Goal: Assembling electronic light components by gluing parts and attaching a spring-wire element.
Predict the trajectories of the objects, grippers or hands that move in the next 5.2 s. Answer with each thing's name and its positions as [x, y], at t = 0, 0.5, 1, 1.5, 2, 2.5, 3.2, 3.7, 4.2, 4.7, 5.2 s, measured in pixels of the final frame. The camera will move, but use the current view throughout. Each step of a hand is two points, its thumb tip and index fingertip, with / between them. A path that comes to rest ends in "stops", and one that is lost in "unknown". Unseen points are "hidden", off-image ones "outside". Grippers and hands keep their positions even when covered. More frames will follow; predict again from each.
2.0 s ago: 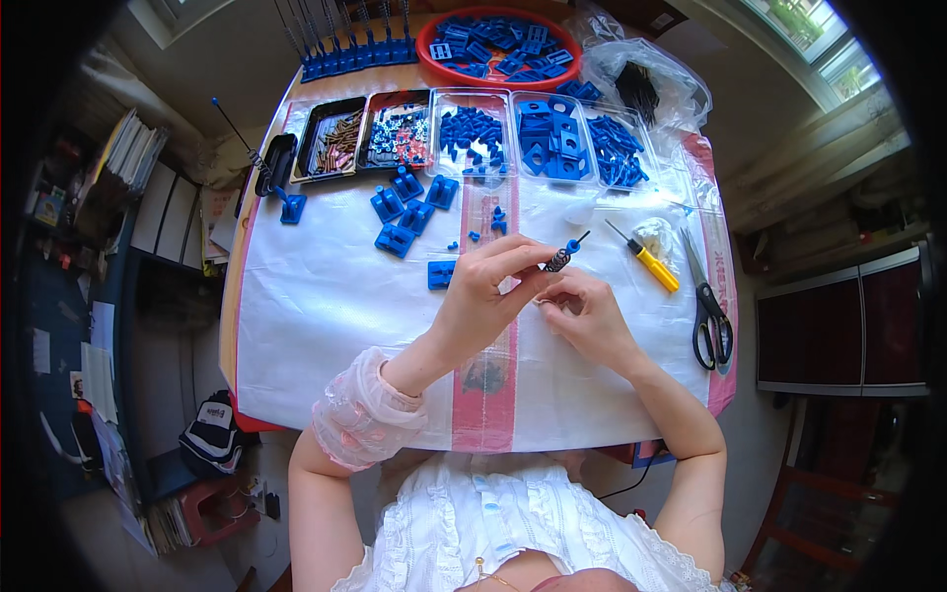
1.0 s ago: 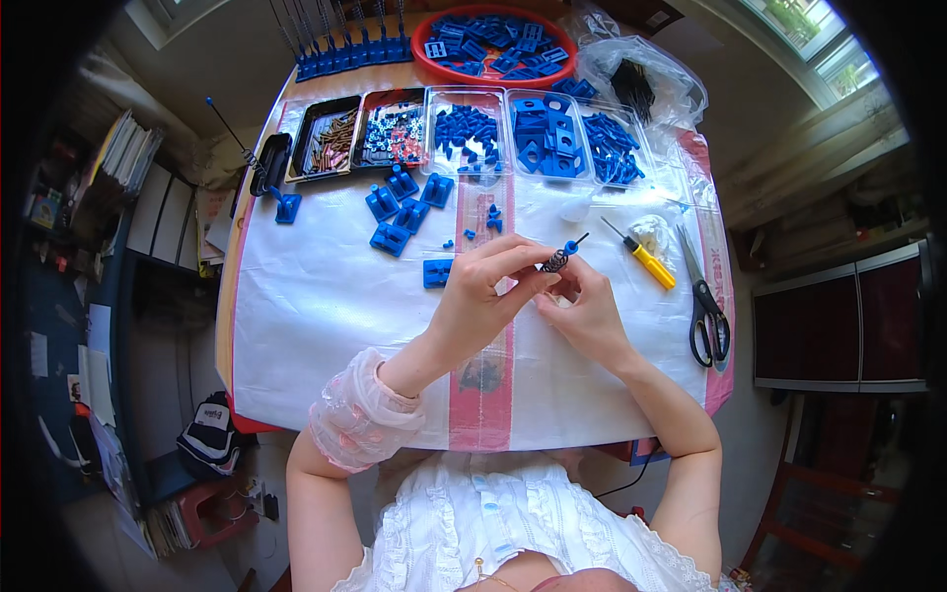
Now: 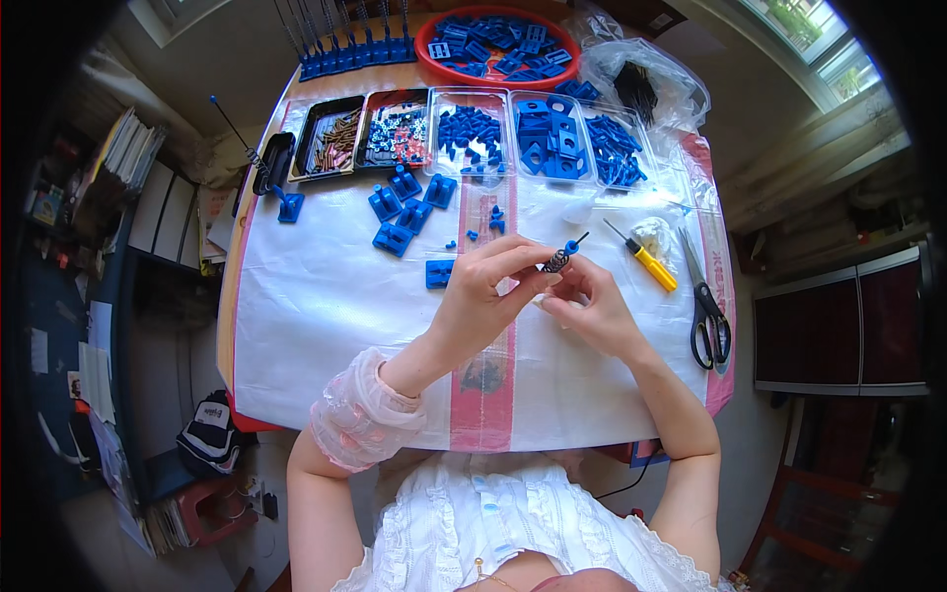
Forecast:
black spring wire with blue ends: [556, 262] [554, 261] [557, 264] [558, 264] [555, 260] [557, 266] [553, 264] [554, 265] [556, 268] [562, 277] [567, 280]
crumpled beige latex glove: [567, 304] [570, 304] [572, 303] [569, 300] [561, 304] [563, 304] [620, 284] [620, 286] [641, 290] stops
left hand: [551, 281]/[556, 255] [547, 279]/[554, 255] [548, 282]/[555, 258] [549, 282]/[554, 257] [546, 279]/[554, 255] [548, 282]/[556, 259] [549, 284]/[556, 259] [548, 284]/[557, 262] [552, 284]/[558, 262] [523, 277]/[530, 255] [520, 332]/[504, 331]
right hand: [547, 297]/[556, 286] [555, 299]/[563, 294] [558, 292]/[563, 286] [551, 290]/[554, 284] [540, 300]/[543, 293] [542, 299]/[544, 291] [625, 283]/[622, 279] [624, 272]/[625, 264] [543, 295]/[547, 281] stops

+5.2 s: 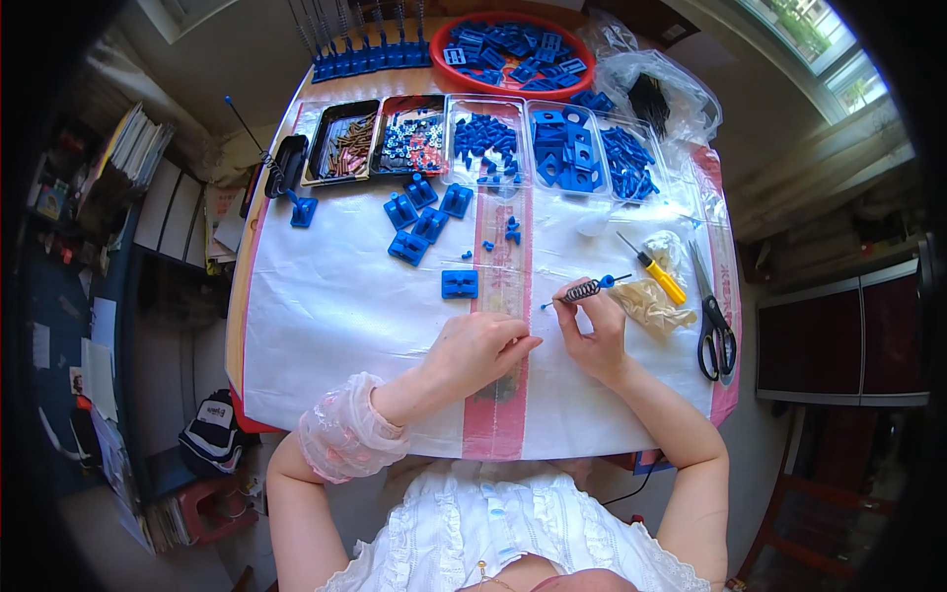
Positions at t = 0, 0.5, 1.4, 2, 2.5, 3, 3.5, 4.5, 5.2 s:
black spring wire with blue ends: [580, 292] [622, 285] [602, 287] [601, 271] [545, 294] [538, 310] [524, 334] [527, 341] [524, 327]
white glue bottle: [592, 223] [592, 223] [592, 223] [592, 223] [592, 223] [592, 223] [592, 223] [600, 226] [599, 272]
left hand: [532, 343]/[517, 342] [532, 330]/[535, 319] [533, 338]/[537, 336] [531, 340]/[542, 325] [511, 297]/[510, 273] [506, 294]/[507, 292] [483, 333]/[483, 327] [478, 348]/[470, 340] [446, 298]/[446, 272]
right hand: [556, 301]/[562, 299] [575, 308]/[577, 305] [560, 318]/[566, 315] [565, 310]/[573, 309] [573, 326]/[581, 325] [576, 334]/[585, 331] [571, 347]/[578, 344] [590, 235]/[609, 220] [604, 277]/[599, 264]

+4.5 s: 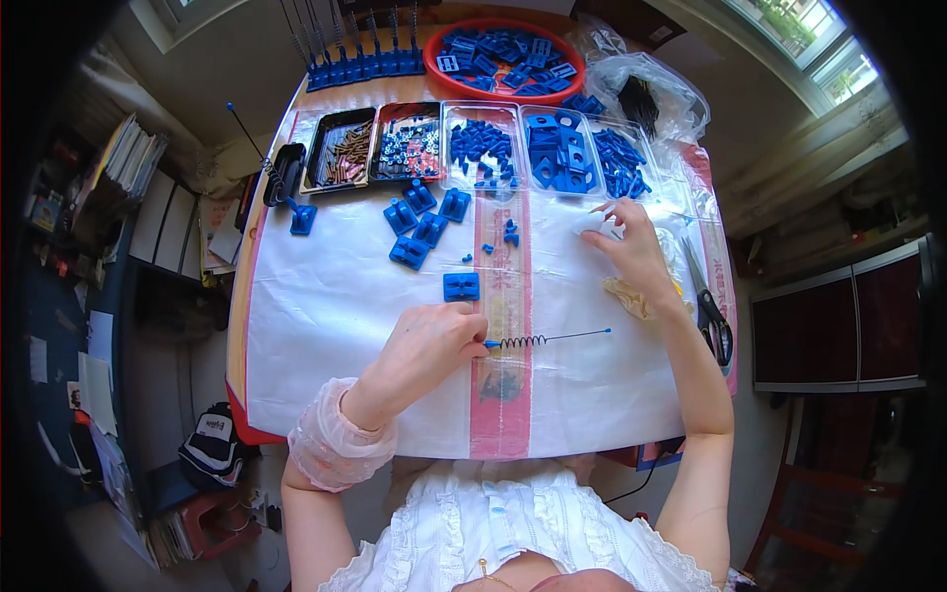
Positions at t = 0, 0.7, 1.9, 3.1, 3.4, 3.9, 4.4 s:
white glue bottle: [596, 226] [599, 271] [594, 288] [592, 288] [597, 273] [646, 236] [633, 214]
left hand: [482, 350]/[474, 342] [448, 301]/[447, 276] [459, 300]/[459, 275] unknown
right hand: [587, 236]/[605, 221] [604, 275]/[597, 263] [594, 281]/[600, 285] [592, 281]/[598, 286] [613, 265]/[604, 266] [645, 245]/[640, 227] [619, 223]/[625, 207]

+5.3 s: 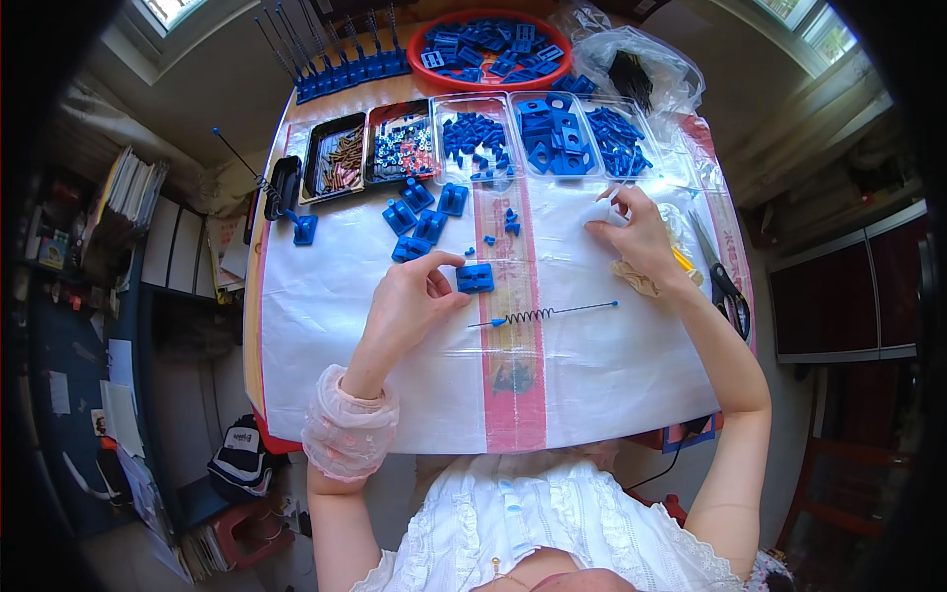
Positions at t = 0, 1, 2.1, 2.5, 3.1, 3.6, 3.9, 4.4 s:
black spring wire with blue ends: [534, 314] [536, 318] [585, 260] [579, 263] [580, 256] [573, 261] stops
left hand: [463, 299]/[461, 268] [488, 332]/[484, 323] [527, 314]/[535, 301] stops
right hand: [590, 223]/[610, 207] [638, 282]/[641, 271] [550, 291]/[542, 277] [542, 293]/[535, 274] [545, 288]/[533, 271] [541, 291]/[531, 274] [541, 291]/[533, 273] [541, 304]/[534, 274]

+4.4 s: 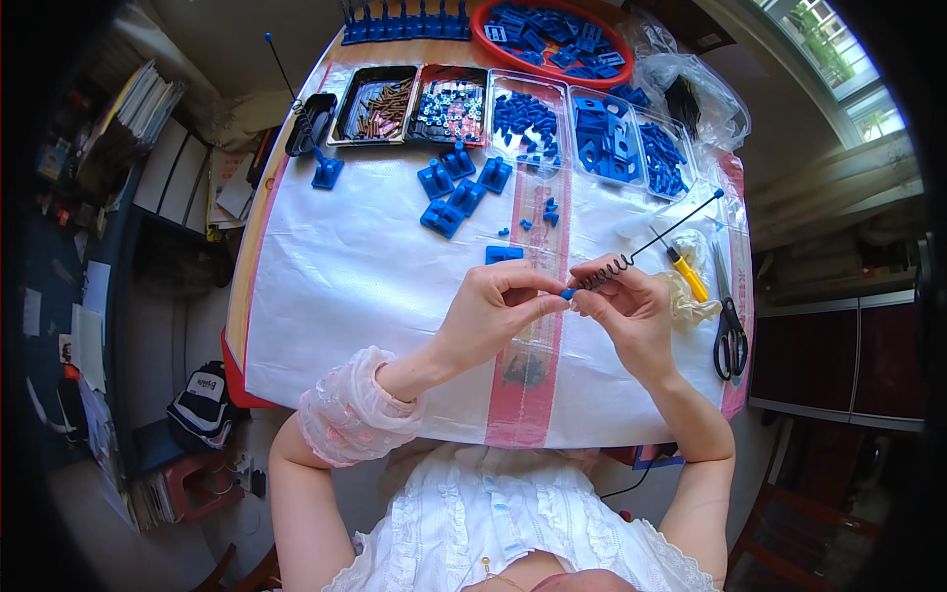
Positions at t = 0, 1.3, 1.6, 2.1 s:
black spring wire with blue ends: [611, 269] [581, 209] stops
left hand: [560, 302]/[566, 291] [501, 272]/[493, 247] stops
right hand: [575, 300]/[574, 269] [543, 241]/[544, 214] [547, 240]/[548, 215] [551, 240]/[551, 216]

